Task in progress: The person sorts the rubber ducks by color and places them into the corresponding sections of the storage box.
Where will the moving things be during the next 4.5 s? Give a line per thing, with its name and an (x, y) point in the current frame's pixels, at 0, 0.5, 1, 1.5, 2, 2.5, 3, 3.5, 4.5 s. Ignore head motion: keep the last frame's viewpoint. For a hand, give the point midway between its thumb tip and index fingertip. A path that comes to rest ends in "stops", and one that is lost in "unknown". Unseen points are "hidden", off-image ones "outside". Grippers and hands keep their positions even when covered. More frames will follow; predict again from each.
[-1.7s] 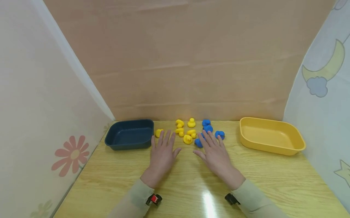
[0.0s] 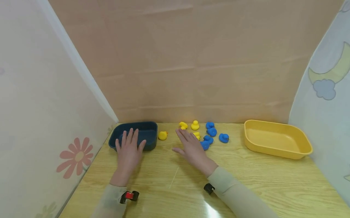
left hand: (142, 136) (133, 136) (124, 136) (114, 136) (108, 138) (108, 139) (109, 140) stops
right hand: (176, 141) (172, 139) (170, 137) (168, 137) (168, 136) (167, 136) (166, 135) (166, 135) (168, 139)

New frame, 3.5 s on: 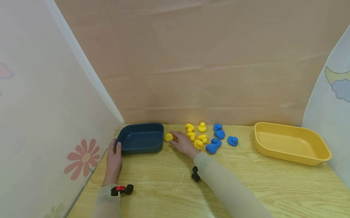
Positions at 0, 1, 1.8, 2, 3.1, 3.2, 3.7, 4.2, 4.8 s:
dark blue plastic tray: (140, 139) (140, 138) (151, 138) (153, 138) (156, 138) stops
yellow rubber duck: (169, 137) (172, 142) (184, 137) (185, 136) (167, 139) (167, 140) (167, 141) (171, 133) (171, 133)
right hand: (172, 137) (175, 141) (186, 135) (187, 134) (170, 138) (169, 138) (168, 139) (172, 136) (190, 132)

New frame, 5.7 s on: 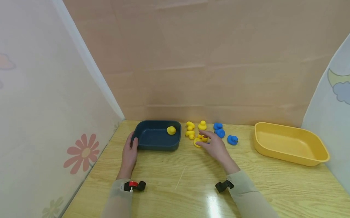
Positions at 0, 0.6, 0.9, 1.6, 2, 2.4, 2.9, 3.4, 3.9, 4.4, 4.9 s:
yellow rubber duck: (197, 142) (197, 142) (198, 142) (198, 143) (197, 144) (198, 144) (196, 141) (188, 137) (178, 136) (173, 136) (171, 136)
right hand: (201, 137) (201, 141) (200, 142) (200, 144) (201, 145) (201, 144) (199, 142) (191, 138) (180, 137) (175, 136) (173, 137)

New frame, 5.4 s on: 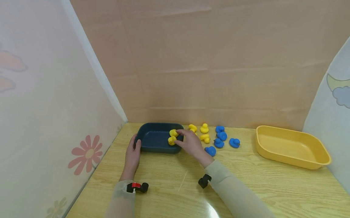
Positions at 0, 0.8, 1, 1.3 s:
right hand: (177, 137) (191, 127) (193, 128) (194, 130)

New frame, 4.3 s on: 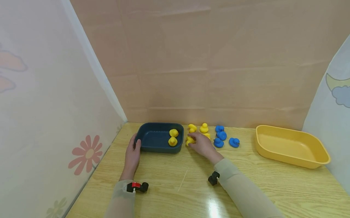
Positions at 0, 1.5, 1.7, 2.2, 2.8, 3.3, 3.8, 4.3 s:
yellow rubber duck: hidden (181, 132) (179, 134) (175, 137) (174, 139) (175, 143) stops

